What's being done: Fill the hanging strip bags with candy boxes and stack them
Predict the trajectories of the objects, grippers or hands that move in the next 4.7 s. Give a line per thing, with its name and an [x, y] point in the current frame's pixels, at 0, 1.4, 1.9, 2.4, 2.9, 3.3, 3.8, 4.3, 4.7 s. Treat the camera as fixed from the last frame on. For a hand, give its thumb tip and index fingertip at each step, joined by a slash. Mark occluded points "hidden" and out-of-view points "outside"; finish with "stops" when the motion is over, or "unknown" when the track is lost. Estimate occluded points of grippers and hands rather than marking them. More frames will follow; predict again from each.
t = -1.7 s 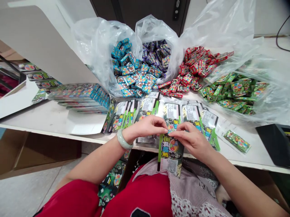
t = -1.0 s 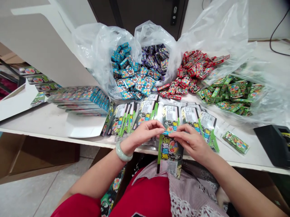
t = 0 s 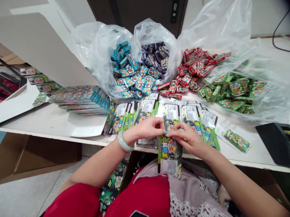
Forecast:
left hand: [167, 135]/[163, 134] [171, 139]/[169, 129] [168, 140]/[168, 130] [167, 139]/[166, 131] [170, 140]/[171, 132] [171, 140]/[170, 130] [171, 140]/[170, 130] [169, 138]/[167, 127] [169, 139]/[168, 129]
right hand: [176, 137]/[167, 138] [170, 130]/[171, 132] [172, 131]/[170, 133] [173, 131]/[167, 134] [175, 132]/[177, 135] [173, 130]/[172, 132] [170, 130]/[172, 133] [170, 129]/[169, 130] [171, 129]/[172, 131]

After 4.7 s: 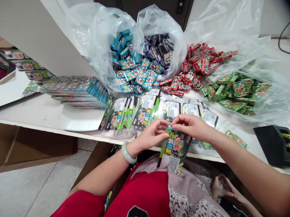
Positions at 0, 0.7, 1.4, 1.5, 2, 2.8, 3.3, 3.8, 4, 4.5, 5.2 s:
left hand: [170, 137]/[168, 126] [171, 135]/[170, 125] [169, 134]/[171, 126] [171, 133]/[171, 126] [173, 123]/[172, 124] [175, 133]/[176, 129] [175, 133]/[177, 128] [176, 132]/[176, 127] [175, 132]/[175, 127] [176, 132]/[176, 126] [177, 133]/[175, 129]
right hand: [173, 127]/[173, 128] [174, 126]/[172, 128] [179, 128]/[175, 127] [180, 129]/[176, 127] [185, 126]/[183, 128] [184, 124]/[182, 127] [184, 124]/[183, 127] [184, 124]/[182, 126] [185, 123]/[182, 126] [184, 123]/[182, 126] [183, 126]/[182, 124]

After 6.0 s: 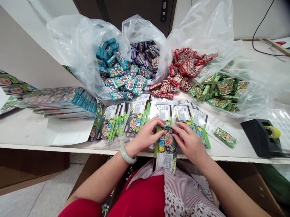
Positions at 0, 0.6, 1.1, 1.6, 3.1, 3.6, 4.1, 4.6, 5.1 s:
left hand: [164, 131]/[165, 128] [164, 132]/[167, 128] [163, 133]/[166, 128] [165, 133]/[166, 131] [165, 134]/[165, 131] [167, 136]/[165, 131] [170, 138]/[168, 132] stops
right hand: [175, 135]/[171, 127] [174, 134]/[171, 128] [173, 133]/[170, 128] [176, 132]/[173, 128] [175, 133]/[171, 128] [177, 127]/[175, 128] [177, 129]/[176, 130] [177, 131]/[177, 132] [177, 130]/[179, 134]

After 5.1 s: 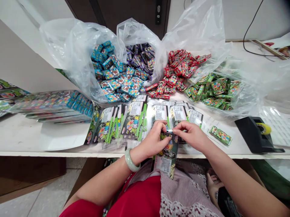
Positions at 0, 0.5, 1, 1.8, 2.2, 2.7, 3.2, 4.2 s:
left hand: [168, 138]/[165, 134] [161, 135]/[159, 132] [160, 135]/[158, 133] [160, 135]/[159, 134] [161, 137]/[160, 135] [161, 136]/[161, 130] [163, 136]/[164, 134] [162, 137]/[163, 137]
right hand: [173, 131]/[175, 135] [169, 133]/[173, 135] [166, 131]/[165, 133] [163, 129]/[163, 131] [165, 130]/[162, 132] [167, 134]/[160, 134] [175, 132]/[170, 130] [178, 140]/[175, 141]

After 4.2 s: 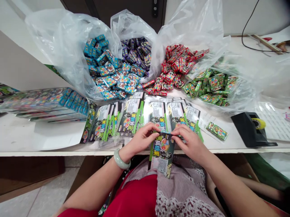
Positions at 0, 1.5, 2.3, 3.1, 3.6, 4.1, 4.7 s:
black and green strip bag filled with blue candy boxes: [162, 154] [184, 148] [162, 155] [157, 158] hidden outside [10, 91]
empty black and green strip bag: [192, 121] [192, 121] [192, 121] [192, 121] [192, 121] [192, 121] [188, 126]
left hand: [159, 134]/[160, 133] [161, 130]/[160, 127] [160, 132]/[162, 132] [164, 149]/[162, 136] outside [43, 106]/[34, 90] [172, 132]/[176, 120]
right hand: [175, 136]/[172, 137] [217, 116]/[216, 117] [165, 130]/[167, 132] [163, 135]/[166, 135] unknown

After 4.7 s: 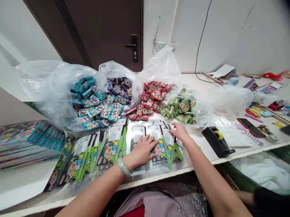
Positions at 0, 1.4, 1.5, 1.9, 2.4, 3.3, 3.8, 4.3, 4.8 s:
empty black and green strip bag: [171, 146] [153, 153] [154, 146] [154, 145] [151, 135] [151, 177] [149, 174] [146, 186] [143, 187]
left hand: [156, 155]/[159, 143] [149, 145]/[149, 150] [146, 145]/[148, 148] [146, 143]/[150, 137] [141, 134]/[142, 131] [144, 166]/[142, 147] [142, 149]/[143, 149] [140, 157]/[141, 150] [141, 157]/[138, 159]
right hand: [170, 131]/[171, 125] [159, 139]/[160, 134] [158, 145]/[158, 142] [161, 143]/[155, 143] [152, 145]/[152, 137] [161, 158]/[161, 145] [161, 148]/[159, 149] [157, 156]/[156, 150] [149, 155]/[151, 159]

